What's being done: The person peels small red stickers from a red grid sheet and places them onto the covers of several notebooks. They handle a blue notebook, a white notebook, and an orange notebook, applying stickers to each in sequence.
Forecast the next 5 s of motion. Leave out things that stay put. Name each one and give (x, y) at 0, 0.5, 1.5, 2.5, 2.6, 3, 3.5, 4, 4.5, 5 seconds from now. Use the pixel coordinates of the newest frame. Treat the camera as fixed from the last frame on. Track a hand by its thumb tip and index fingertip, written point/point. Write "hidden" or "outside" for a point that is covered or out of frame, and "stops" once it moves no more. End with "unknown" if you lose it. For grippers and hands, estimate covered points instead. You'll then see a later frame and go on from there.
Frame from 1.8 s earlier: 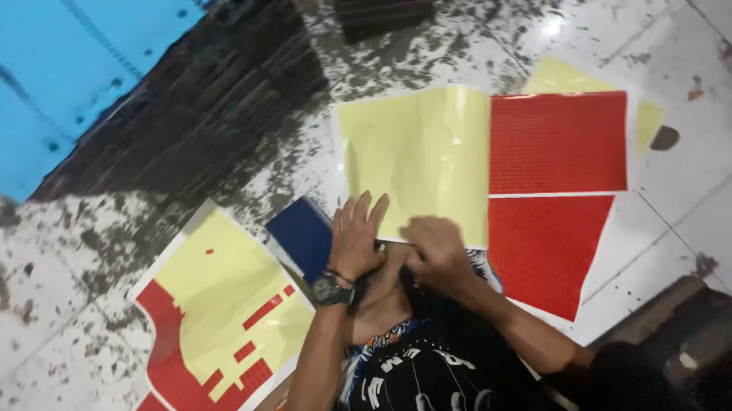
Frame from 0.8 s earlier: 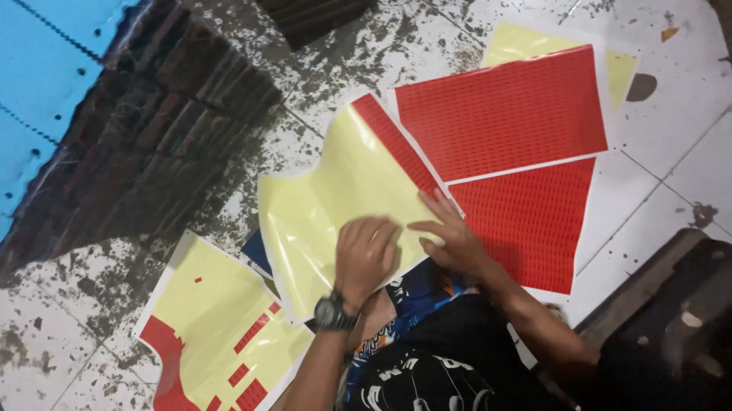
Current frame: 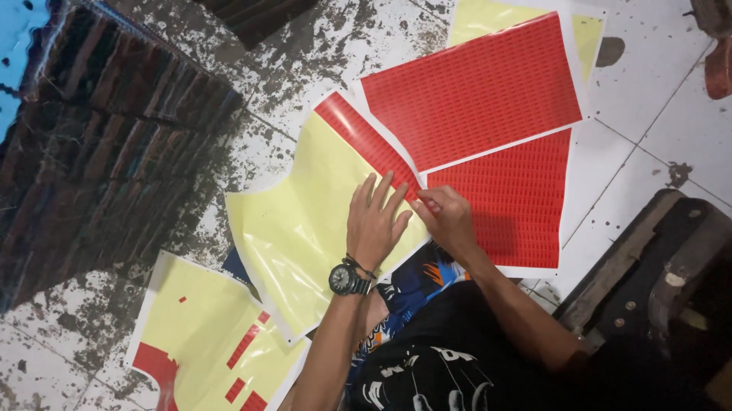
left hand: (409, 209)/(407, 185) (412, 211)/(410, 191) (412, 209)/(397, 168) (406, 208)/(400, 158) (410, 203)/(387, 152) (397, 191)/(382, 152) (399, 188)/(382, 148) (406, 189)/(376, 159) (396, 179)/(389, 141) (380, 165)/(349, 142)
right hand: (414, 204)/(418, 193) (415, 204)/(415, 202) (415, 197)/(415, 193) (410, 195)/(412, 191) (411, 199)/(416, 183) (405, 199)/(411, 187) (408, 197)/(412, 187) (412, 200)/(411, 179) (400, 193)/(410, 179) (402, 199)/(407, 196)

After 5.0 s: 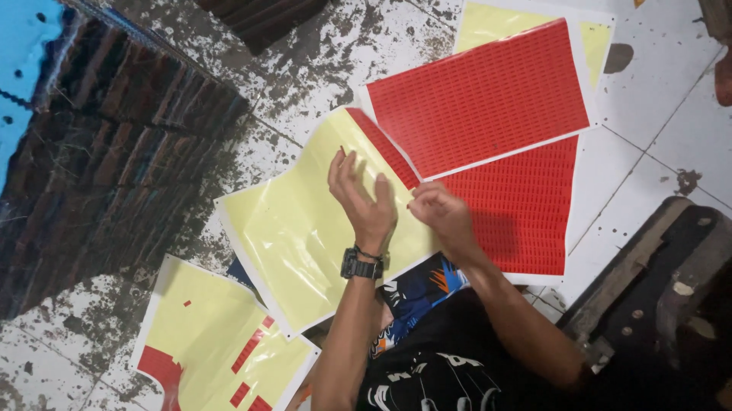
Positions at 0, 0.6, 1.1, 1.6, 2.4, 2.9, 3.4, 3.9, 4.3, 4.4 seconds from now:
yellow backing sheet with a strip of red stickers: (323, 219) (323, 221) (322, 222) (331, 201) (359, 191) (357, 195) (351, 199) stops
spiral swatch notebook with navy and colored pages: (238, 272) (238, 272) (238, 272) (238, 272) (238, 272) (238, 272) (238, 272) (284, 288) (291, 281) (293, 278)
small red sticker: hidden hidden hidden hidden (225, 325) (232, 330) (233, 318) (240, 272) (245, 261) (250, 258)
small red sticker: hidden hidden (361, 229) (303, 280) (250, 359) (248, 360) (235, 358) hidden hidden hidden
left hand: (385, 174)/(355, 151) (396, 195)/(364, 156) (361, 219)/(336, 167) (269, 246)/(279, 224) (210, 341)/(229, 321) (207, 345)/(238, 323) (195, 341)/(227, 317) (246, 287)/(242, 280) (249, 284)/(243, 276) (251, 283)/(242, 276)
right hand: (407, 207)/(412, 205) (406, 196)/(411, 188) (383, 231)/(385, 224) (385, 212)/(381, 187) (394, 194)/(383, 159) (383, 193)/(349, 189) (249, 303)/(249, 301) (240, 268)/(246, 267) (248, 259)/(254, 255) (251, 256)/(256, 250)

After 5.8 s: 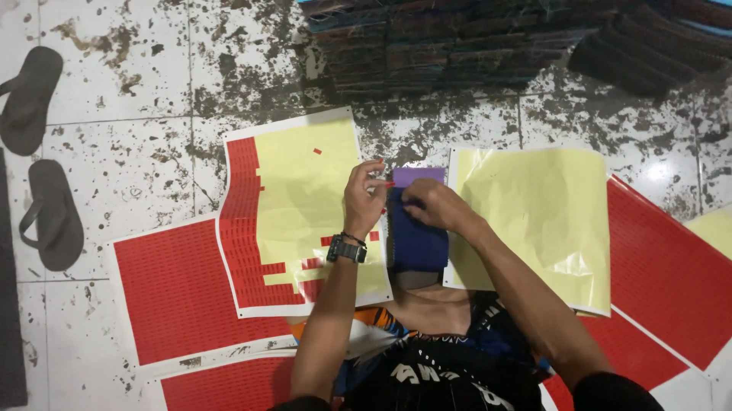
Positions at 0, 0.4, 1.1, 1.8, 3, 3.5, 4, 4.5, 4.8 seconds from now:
small red sticker: (389, 184) (402, 178) (399, 172) (401, 173) hidden hidden hidden hidden hidden
left hand: (379, 189)/(384, 167) (391, 183)/(395, 163) (393, 189)/(397, 176) (379, 191)/(384, 163) (389, 185)/(389, 170) (397, 193)/(397, 183) (395, 193)/(397, 175) (374, 179)/(370, 159) (375, 178)/(376, 158)
right hand: (406, 209)/(406, 200) (408, 180)/(407, 179) (404, 173)/(408, 178) (409, 173)/(411, 174) (411, 179)/(407, 177) (407, 175)/(409, 179) (412, 177)/(414, 177) (405, 203)/(406, 188) (403, 184)/(398, 177)

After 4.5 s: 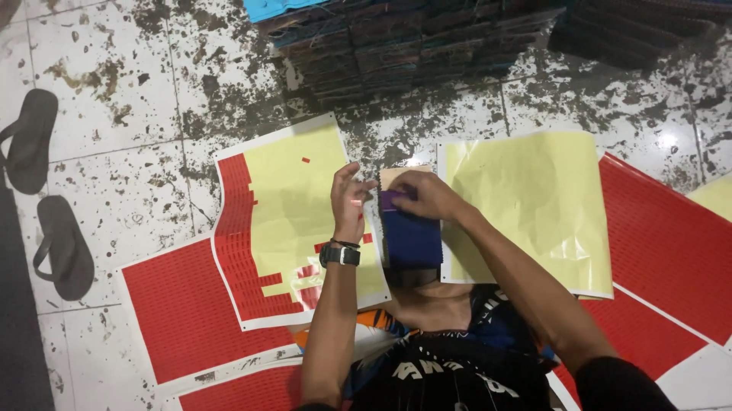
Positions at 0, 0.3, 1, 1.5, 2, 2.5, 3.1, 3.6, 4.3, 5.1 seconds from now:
small red sticker: (357, 202) (355, 203) (363, 207) hidden hidden hidden hidden (359, 197) (371, 199) (393, 196)
left hand: (361, 183)/(356, 163) (361, 182)/(361, 162) (364, 187)/(365, 168) (388, 190)/(385, 190) (383, 193)/(381, 187) (384, 191)/(389, 182) (369, 188)/(368, 178) (358, 163)/(371, 158) (363, 171)/(375, 166) (369, 172)/(373, 165)
right hand: (393, 204)/(393, 189) (390, 185)/(384, 179) (391, 188)/(388, 189) (392, 186)/(391, 187) (393, 178)/(392, 179) (396, 179)/(402, 174) (403, 175)/(406, 176) (400, 201)/(402, 196) (400, 214)/(399, 205) (397, 195)/(396, 195)

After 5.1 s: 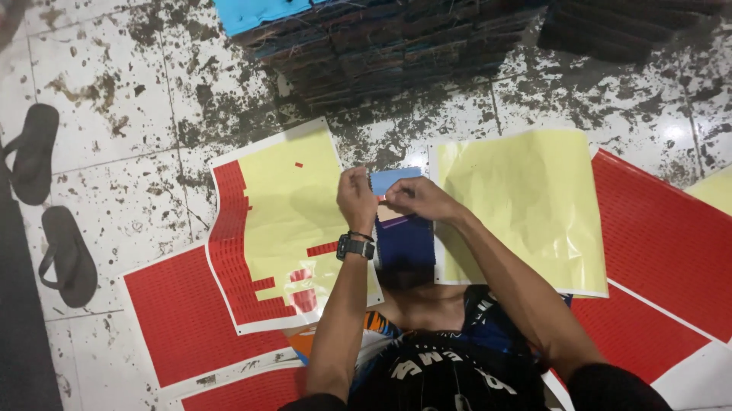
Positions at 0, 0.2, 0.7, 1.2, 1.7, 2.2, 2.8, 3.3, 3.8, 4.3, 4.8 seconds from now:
small red sticker: (382, 199) (383, 187) (377, 179) hidden hidden hidden hidden hidden hidden hidden hidden
small red sticker: hidden hidden hidden hidden hidden (367, 198) (380, 198) (379, 181) (379, 178) (378, 177) hidden
left hand: (358, 175)/(363, 168) (363, 191)/(359, 182) (376, 197)/(374, 187) (374, 197)/(377, 182) (352, 179)/(350, 169) (358, 153)/(371, 144) (369, 152)/(387, 146) (372, 191)/(370, 186) (374, 191)/(373, 182) (376, 193)/(379, 183) (366, 193)/(376, 183)
right hand: (386, 198)/(385, 198) (387, 185)/(386, 186) (382, 179)/(389, 184) (398, 172)/(393, 163) (395, 186)/(388, 180) (388, 208)/(390, 186) (384, 199)/(382, 198) (386, 178)/(383, 181) (384, 180)/(386, 183) (398, 174)/(392, 170) (401, 201)/(399, 198)

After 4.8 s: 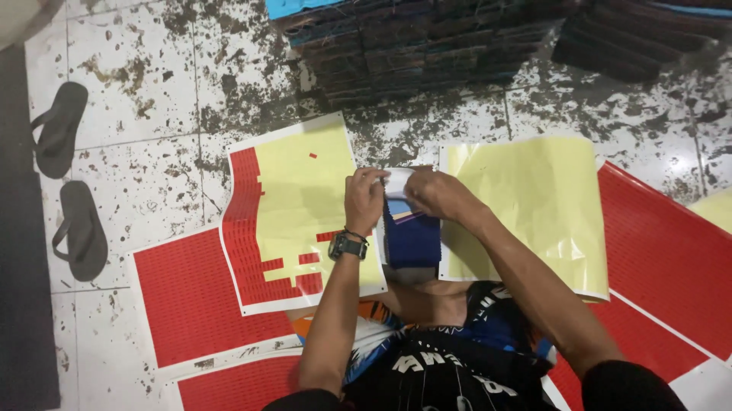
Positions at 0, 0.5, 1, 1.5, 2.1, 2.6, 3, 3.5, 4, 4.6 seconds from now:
yellow backing sheet with a strip of red stickers: (523, 213) (523, 213) (523, 213) (523, 213) (520, 211) (510, 222) (497, 240) (483, 233) (487, 231) (497, 232)
spiral swatch notebook with navy and colored pages: (412, 221) (411, 219) (409, 215) (407, 223) (416, 219) (430, 211) stops
left hand: (378, 186)/(388, 177) (390, 194)/(394, 187) (377, 167)/(390, 175) (388, 182)/(397, 173) (405, 191)/(407, 168) (591, 232)/(614, 221) (566, 266)/(578, 230) (547, 275)/(576, 265) (578, 268)/(572, 262) (590, 272)/(587, 231)
right hand: (411, 197)/(409, 194) (416, 191)/(410, 185) (410, 190)/(405, 175) (425, 239)/(420, 232) (468, 233)/(473, 210) (523, 284)/(537, 258) (557, 293)/(572, 283) (558, 272)/(576, 270) (569, 278)/(588, 267) (564, 269)/(578, 264)

